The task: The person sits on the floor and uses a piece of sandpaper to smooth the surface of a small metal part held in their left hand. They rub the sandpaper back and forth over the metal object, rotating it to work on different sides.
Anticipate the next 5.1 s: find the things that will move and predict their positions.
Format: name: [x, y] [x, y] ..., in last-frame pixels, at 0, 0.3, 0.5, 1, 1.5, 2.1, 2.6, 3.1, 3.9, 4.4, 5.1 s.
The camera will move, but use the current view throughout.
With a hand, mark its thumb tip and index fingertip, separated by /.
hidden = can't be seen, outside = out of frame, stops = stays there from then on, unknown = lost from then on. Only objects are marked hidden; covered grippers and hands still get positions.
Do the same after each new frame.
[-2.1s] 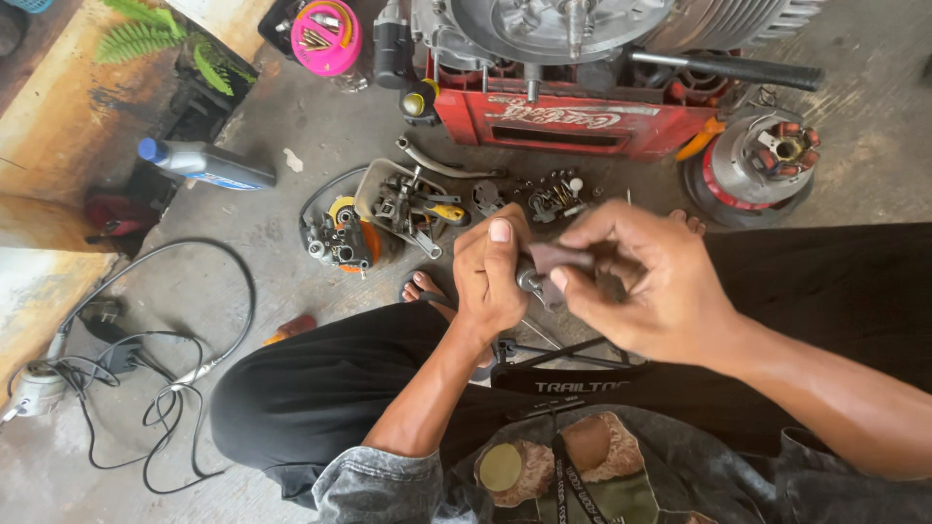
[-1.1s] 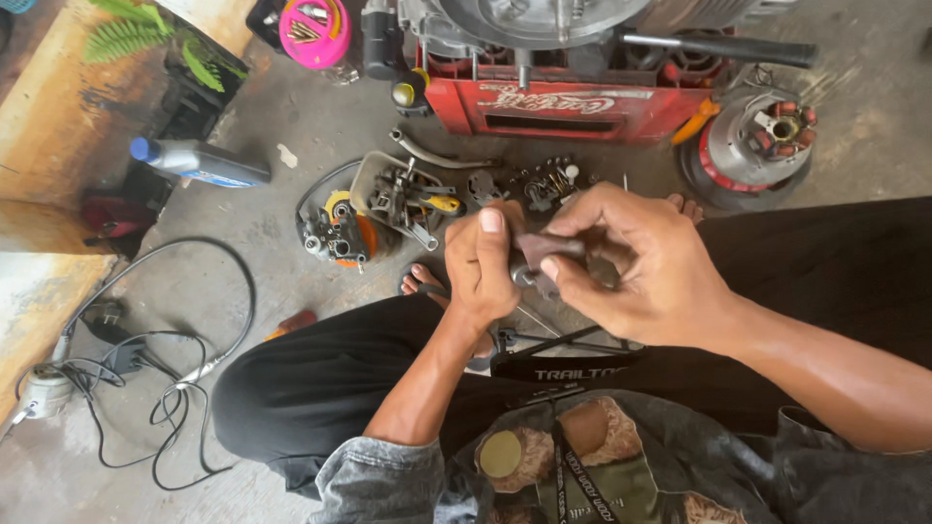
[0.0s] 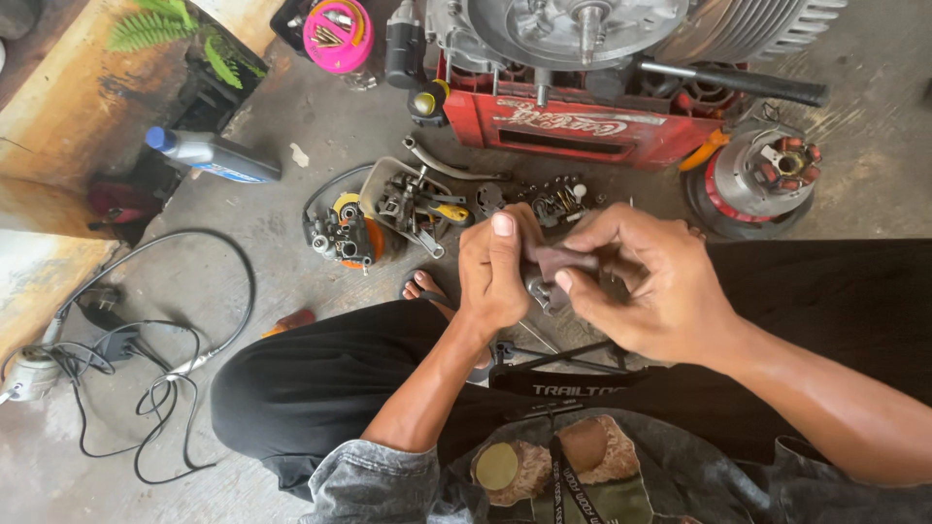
folded brown sandpaper: [558, 263] [553, 259] [551, 263] [556, 267] [556, 265] [579, 233] [553, 294] [533, 303] [536, 306] [534, 308] [546, 291]
small cylindrical metal part: [529, 277] [529, 281] [526, 284] [530, 284] [530, 286] [534, 288] [507, 273] [512, 274] [517, 279] stops
left hand: [501, 220]/[523, 265] [481, 216]/[525, 262] [475, 216]/[522, 262] [485, 216]/[524, 267] [487, 212]/[520, 276] [491, 210]/[542, 284] [460, 202]/[514, 260] [464, 207]/[519, 263] [463, 211]/[523, 261] stops
right hand: [565, 281]/[572, 257] [558, 274]/[568, 251] [555, 280]/[565, 256] [554, 283]/[564, 261] [558, 280]/[568, 259] [580, 240]/[589, 212] [563, 314]/[566, 305] [553, 326]/[543, 299] [566, 338]/[538, 317] [567, 328]/[538, 322] [574, 300]/[548, 304]

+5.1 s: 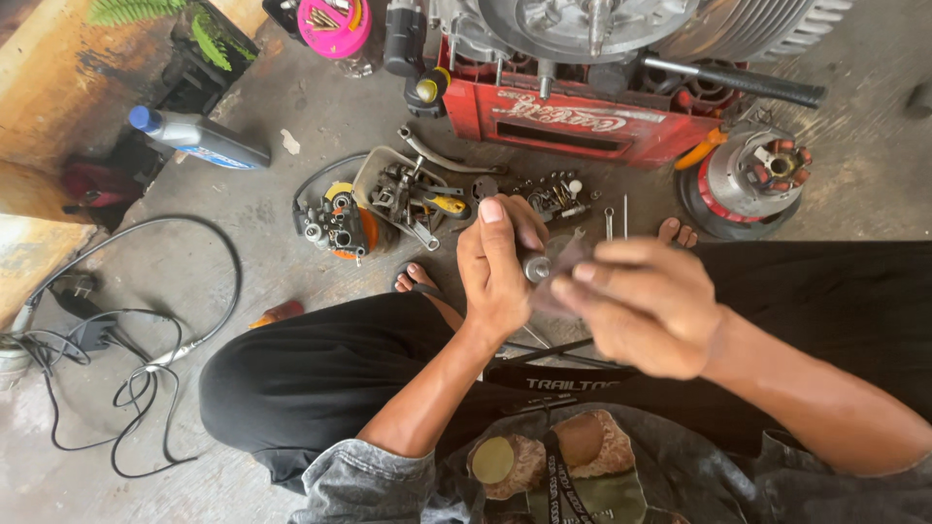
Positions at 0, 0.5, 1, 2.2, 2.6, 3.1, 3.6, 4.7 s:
folded brown sandpaper: [564, 279] [564, 280] [569, 286] [584, 278] [577, 289] [593, 264] [584, 284] [589, 278]
small cylindrical metal part: [534, 266] [536, 265] [547, 270] [559, 266] [560, 264] stops
left hand: [485, 202]/[540, 246] [487, 200]/[542, 248] [528, 201]/[564, 265] [535, 213]/[565, 270] [531, 214]/[566, 267] [530, 212]/[569, 254] [531, 222]/[572, 254] [527, 226]/[569, 254]
right hand: [591, 290]/[565, 293] [590, 290]/[568, 290] [594, 280]/[572, 297] [621, 284]/[592, 283] [613, 303]/[584, 299] [624, 273]/[601, 269] [610, 301]/[589, 295] [632, 291]/[594, 288]

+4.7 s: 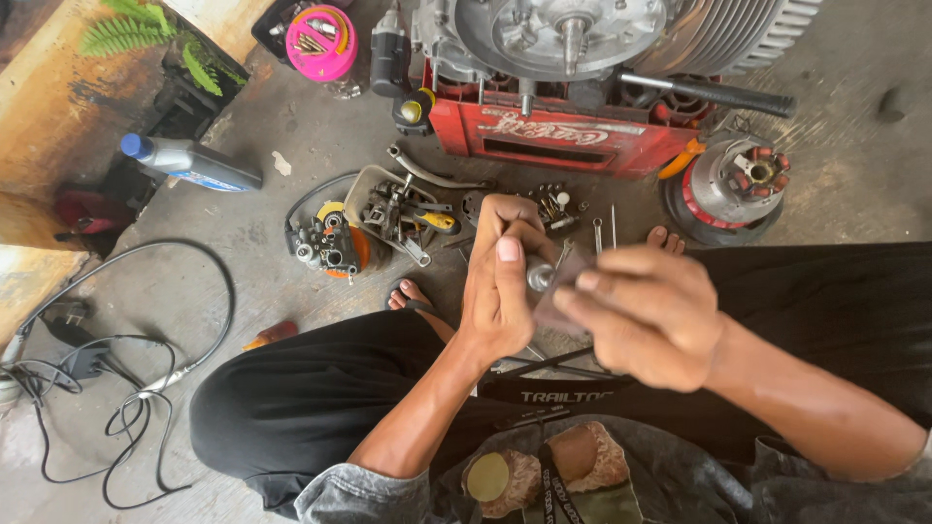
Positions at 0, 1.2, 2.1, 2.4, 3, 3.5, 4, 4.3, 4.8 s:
folded brown sandpaper: [565, 291] [572, 298] [575, 293] [566, 304] [564, 300] [552, 318] [552, 324] [554, 314] [558, 301]
small cylindrical metal part: [540, 275] [556, 271] [544, 287] [544, 288] [538, 293] [533, 295] [533, 297] stops
left hand: [502, 243]/[547, 269] [525, 260]/[558, 249] [505, 261]/[554, 273] [511, 260]/[559, 278] [505, 246]/[546, 274] [502, 237]/[545, 287] [507, 232]/[544, 295] [507, 236]/[544, 284] [487, 227]/[538, 290]
right hand: [607, 302]/[569, 302] [599, 313]/[576, 308] [613, 293]/[582, 306] [602, 326]/[568, 318] [592, 309]/[569, 309] [583, 356]/[557, 332] [586, 344]/[552, 336] [590, 340]/[555, 328] [588, 319]/[565, 313]

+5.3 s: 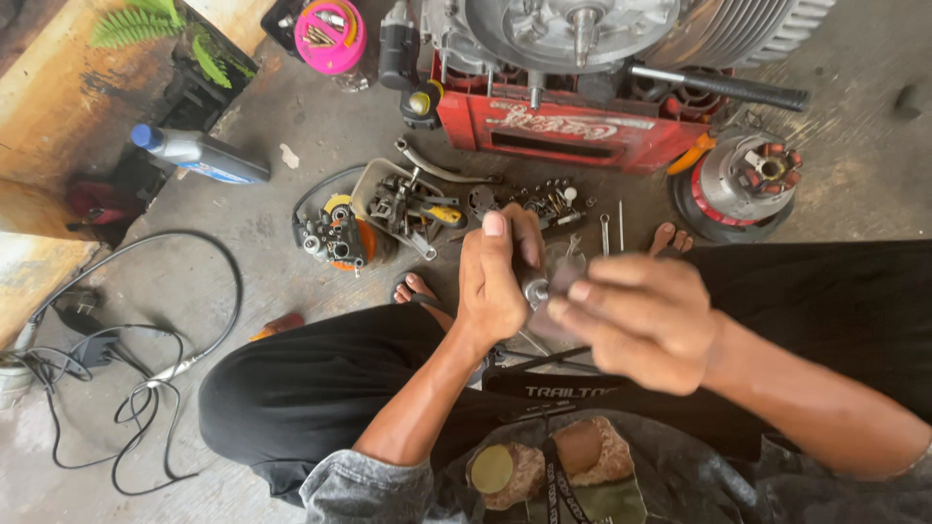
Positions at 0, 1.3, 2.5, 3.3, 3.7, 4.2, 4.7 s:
folded brown sandpaper: [559, 301] [561, 292] [553, 320] [561, 297] [563, 310] [567, 314] [588, 272]
small cylindrical metal part: [536, 291] [529, 293] [533, 296] [531, 300] [535, 311] [539, 317] [535, 303]
left hand: [489, 211]/[536, 266] [480, 204]/[538, 278] [493, 208]/[536, 290] [496, 209]/[529, 294] [511, 218]/[534, 308] [523, 218]/[547, 311] [494, 216]/[533, 300]
right hand: [591, 337]/[566, 313] [589, 305]/[568, 306] [582, 347]/[552, 335] [592, 329]/[564, 311] [597, 342]/[567, 326] [576, 322]/[569, 330] [591, 282]/[579, 265]

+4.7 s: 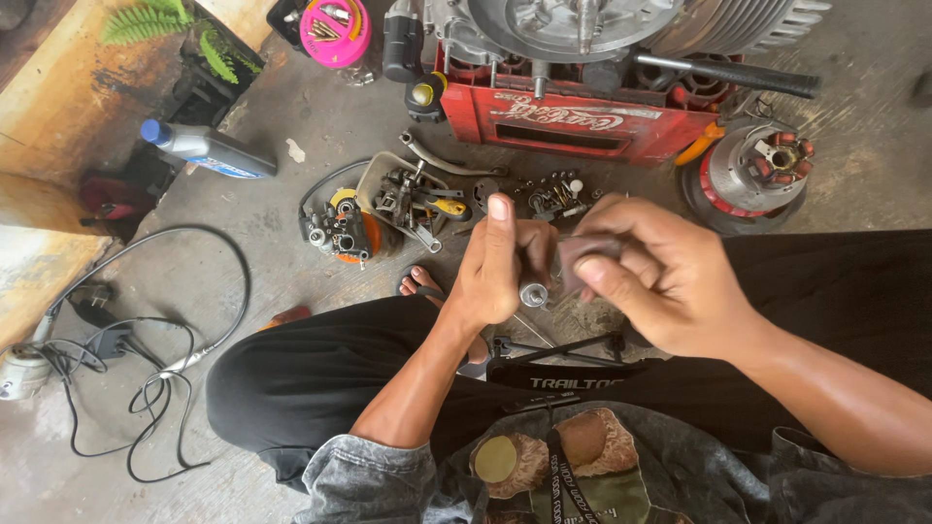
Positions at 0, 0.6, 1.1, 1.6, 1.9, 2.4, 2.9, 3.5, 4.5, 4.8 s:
folded brown sandpaper: [585, 259] [562, 274] [563, 264] [563, 261] [563, 268] [617, 203] [601, 184] [587, 257] [558, 282] [560, 273]
small cylindrical metal part: [533, 291] [537, 292] [537, 284] [534, 283] [535, 284] [540, 275] [507, 213] [527, 283] stops
left hand: [491, 203]/[532, 289] [507, 208]/[527, 279] [498, 209]/[524, 271] [474, 223]/[521, 267] [481, 218]/[521, 268] [487, 207]/[540, 271] [472, 181]/[543, 199] [510, 238]/[519, 278] [507, 241]/[512, 279] [504, 243]/[520, 277]
right hand: [589, 269]/[577, 252] [559, 291]/[559, 269] [557, 280]/[555, 264] [557, 277]/[562, 261] [554, 286]/[560, 270] [612, 208]/[614, 143] [599, 190]/[601, 132] [587, 267]/[594, 235] [555, 282]/[583, 273] [559, 271]/[591, 264]

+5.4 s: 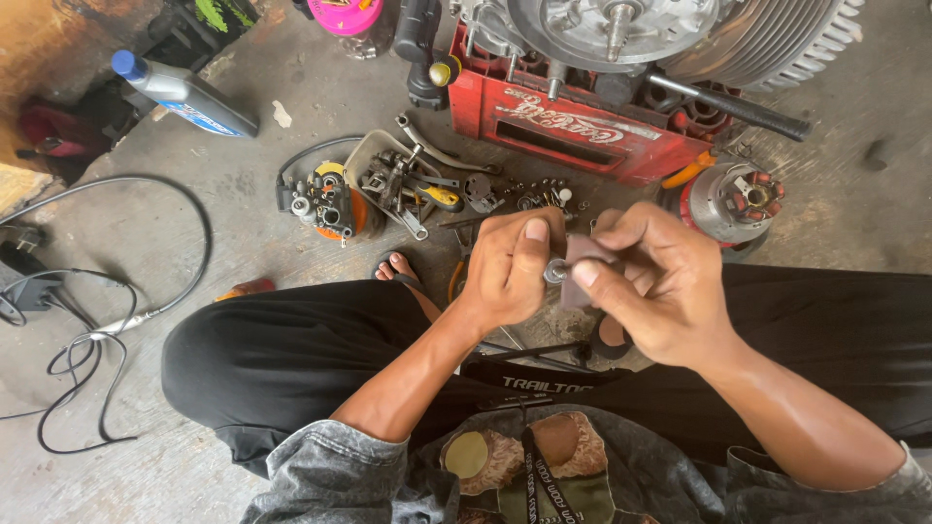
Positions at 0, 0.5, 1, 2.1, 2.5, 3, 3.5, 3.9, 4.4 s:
small cylindrical metal part: [555, 269] [553, 266] [554, 267] [558, 267] [561, 266] [559, 260] [564, 259] stops
left hand: [539, 220]/[546, 261] [535, 217]/[545, 262] [537, 220]/[549, 263] [539, 219]/[553, 257] [543, 221]/[555, 259] [538, 221]/[556, 254] [541, 222]/[565, 247] stops
right hand: [582, 269]/[609, 259] [580, 264]/[613, 259] [585, 264]/[617, 261] [581, 270]/[615, 262] [587, 265]/[619, 262] [585, 263]/[613, 257] [587, 259]/[619, 256] [590, 249]/[623, 245] [592, 251]/[624, 250]

